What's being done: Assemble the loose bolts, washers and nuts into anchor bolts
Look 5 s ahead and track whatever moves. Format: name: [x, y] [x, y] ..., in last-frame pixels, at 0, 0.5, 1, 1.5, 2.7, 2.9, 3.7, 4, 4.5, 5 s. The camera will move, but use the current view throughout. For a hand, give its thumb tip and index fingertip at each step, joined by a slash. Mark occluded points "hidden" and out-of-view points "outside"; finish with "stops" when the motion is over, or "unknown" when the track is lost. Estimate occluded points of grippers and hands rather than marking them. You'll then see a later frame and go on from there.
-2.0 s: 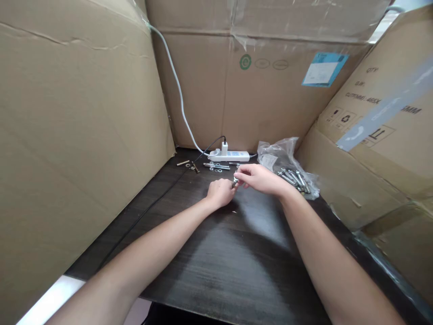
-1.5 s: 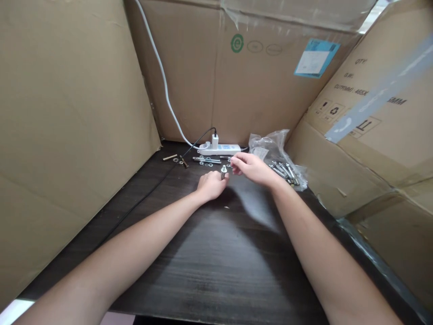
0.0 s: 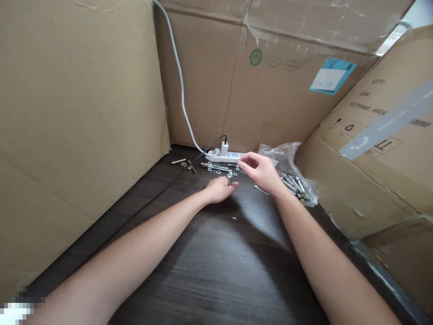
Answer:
silver spring washer: [238, 163] [232, 171] [229, 171] [230, 173] [233, 177] [233, 177] hidden hidden hidden hidden
right hand: [239, 165]/[238, 166] [235, 172]/[229, 175] [244, 167]/[237, 166] [236, 180]/[232, 177] [234, 174]/[236, 174] [234, 173]/[235, 174] [232, 177]/[235, 176] [232, 174]/[234, 175] [233, 177]/[232, 175] [238, 173]/[229, 169]

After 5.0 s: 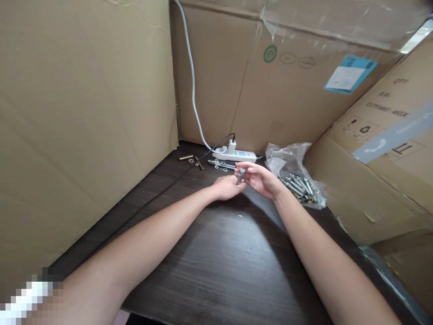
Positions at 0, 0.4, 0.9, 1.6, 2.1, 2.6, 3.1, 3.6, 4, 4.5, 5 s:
right hand: [246, 171]/[237, 166] [243, 177]/[239, 172] [247, 174]/[238, 169] [247, 172]/[237, 172] [246, 177]/[241, 172] [245, 179]/[241, 174] [246, 174]/[238, 174] [245, 173]/[237, 169] [241, 178]/[243, 174] [246, 178]/[241, 174] [248, 176]/[239, 173]

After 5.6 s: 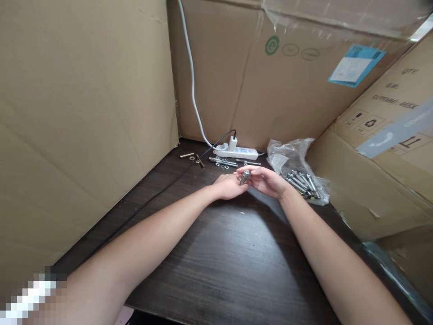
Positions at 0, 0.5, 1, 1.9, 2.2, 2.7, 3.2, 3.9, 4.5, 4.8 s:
silver anchor bolt: [244, 178] [243, 179] [243, 179] [244, 180] [244, 181] [245, 180] [243, 181] [242, 178] [252, 173] [271, 168]
silver hex nut: [247, 173] [246, 173] [245, 175] [247, 176] [247, 177] [247, 178] [245, 177] [243, 172] [256, 168] [276, 163]
left hand: [248, 184]/[245, 188] [249, 184]/[245, 185] [249, 185]/[245, 187] [247, 186]/[243, 190] [247, 186]/[243, 191] [246, 187]/[241, 193] [248, 186]/[244, 188] [247, 184]/[243, 187] [247, 175]/[236, 182] [242, 172]/[234, 178]
right hand: [250, 173]/[240, 171] [245, 176]/[243, 171] [245, 176]/[246, 173] [253, 177]/[240, 171] [249, 181]/[244, 175] [249, 179]/[239, 175] [244, 179]/[246, 176] [241, 173]/[238, 172] [253, 164]/[256, 169] [274, 162]/[274, 163]

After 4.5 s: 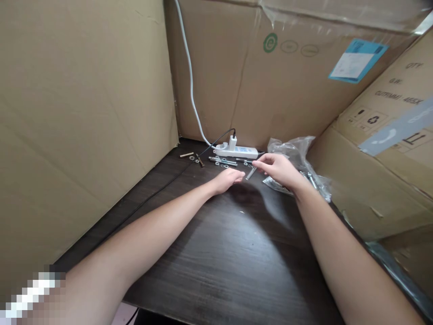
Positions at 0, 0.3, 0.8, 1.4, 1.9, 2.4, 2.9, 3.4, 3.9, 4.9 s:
silver anchor bolt: [251, 172] [270, 167] hidden hidden hidden hidden hidden hidden hidden hidden
brass sleeve tube: [187, 154] [187, 154] [187, 154] [187, 154] [187, 154] [199, 164] [212, 175] [227, 187] [231, 181] [243, 193]
brass threaded bolt: [200, 160] [200, 160] [200, 160] [200, 160] [200, 160] [200, 160] [200, 164] [245, 191] [253, 186] [259, 194]
silver hex nut: [255, 167] [275, 162] hidden hidden hidden hidden hidden hidden hidden hidden
left hand: [245, 174]/[235, 181] [241, 171]/[232, 177] [243, 172]/[234, 177] [242, 174]/[233, 177] [226, 164]/[227, 167] [188, 156]/[191, 151] [193, 163]/[196, 162] [226, 189]/[227, 188] [232, 186]/[234, 185] [243, 198]/[245, 199]
right hand: [252, 163]/[255, 168] [273, 161]/[273, 162] [307, 166]/[310, 166] [311, 164]/[313, 166] [302, 152]/[302, 154] [212, 167]/[211, 165] [207, 168]/[205, 168] [250, 198]/[247, 197] [261, 192]/[255, 191] [251, 197]/[245, 194]

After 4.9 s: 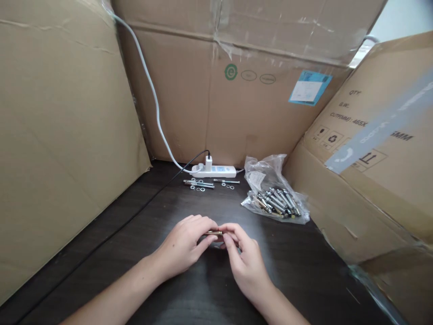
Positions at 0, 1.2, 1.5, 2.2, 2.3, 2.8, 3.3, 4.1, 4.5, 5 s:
brass sleeve tube: [212, 233] [249, 234] [241, 240] [232, 239] [232, 240] [226, 244] [226, 248] [236, 257] [241, 249] [238, 249]
brass threaded bolt: [227, 236] [239, 227] [234, 234] [227, 233] [227, 234] [223, 238] [223, 239] [232, 247] [237, 239] [236, 240]
flat washer: [213, 229] [213, 229] [213, 229] hidden hidden hidden [215, 229] [223, 237] [230, 230] [230, 232]
left hand: [215, 236]/[218, 236] [198, 229]/[202, 227] [204, 240]/[207, 235] [214, 228]/[214, 231] [213, 221]/[213, 227] [215, 225]/[214, 235] [214, 226]/[212, 230] [221, 232]/[221, 239] [210, 227]/[212, 228] [201, 236]/[202, 237]
right hand: [222, 237]/[217, 232] [248, 215]/[246, 231] [238, 219]/[243, 239] [232, 223]/[238, 242] [233, 224]/[238, 244] [232, 227]/[238, 252] [237, 225]/[240, 252] [234, 229]/[223, 235] [239, 227]/[233, 231] [233, 231]/[230, 230]

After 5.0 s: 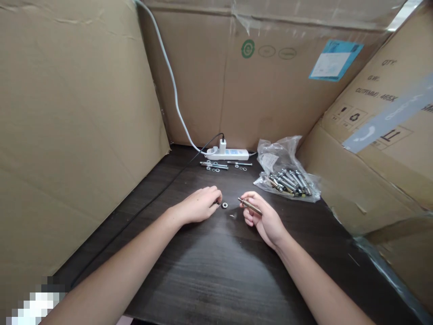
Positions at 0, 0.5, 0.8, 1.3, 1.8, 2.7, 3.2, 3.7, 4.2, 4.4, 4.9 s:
brass sleeve tube: [252, 208] [250, 208] [247, 210] [243, 211] [251, 212] [251, 212] [252, 213] [251, 212] [249, 214] [251, 214] [253, 215]
brass threaded bolt: [249, 205] [247, 205] [243, 207] [240, 209] [247, 209] [247, 209] [248, 212] [248, 210] [246, 211] [248, 212] [249, 213]
brass spring washer: [219, 204] [218, 203] [224, 204] [235, 206] [236, 204] [236, 202] [237, 204] [241, 206] stops
hex nut: [225, 205] [225, 205] [225, 205] hidden hidden hidden hidden [226, 203] [233, 205] [234, 205] [237, 206]
left hand: [218, 205]/[219, 206] [218, 205]/[217, 206] [221, 200]/[220, 204] [233, 202]/[233, 208] [237, 206]/[237, 207] [237, 207]/[238, 201] [234, 206]/[237, 198] [227, 207]/[227, 205] [233, 210]/[238, 208] [232, 203]/[238, 205] [236, 203]/[232, 215]
right hand: [247, 199]/[244, 199] [246, 200]/[243, 201] [242, 203]/[240, 204] [241, 206]/[238, 207] [246, 204]/[243, 203] [247, 204]/[241, 202] [248, 203]/[241, 205] [246, 203]/[239, 204] [244, 205]/[238, 207] [246, 205]/[239, 206] [248, 204]/[240, 206]

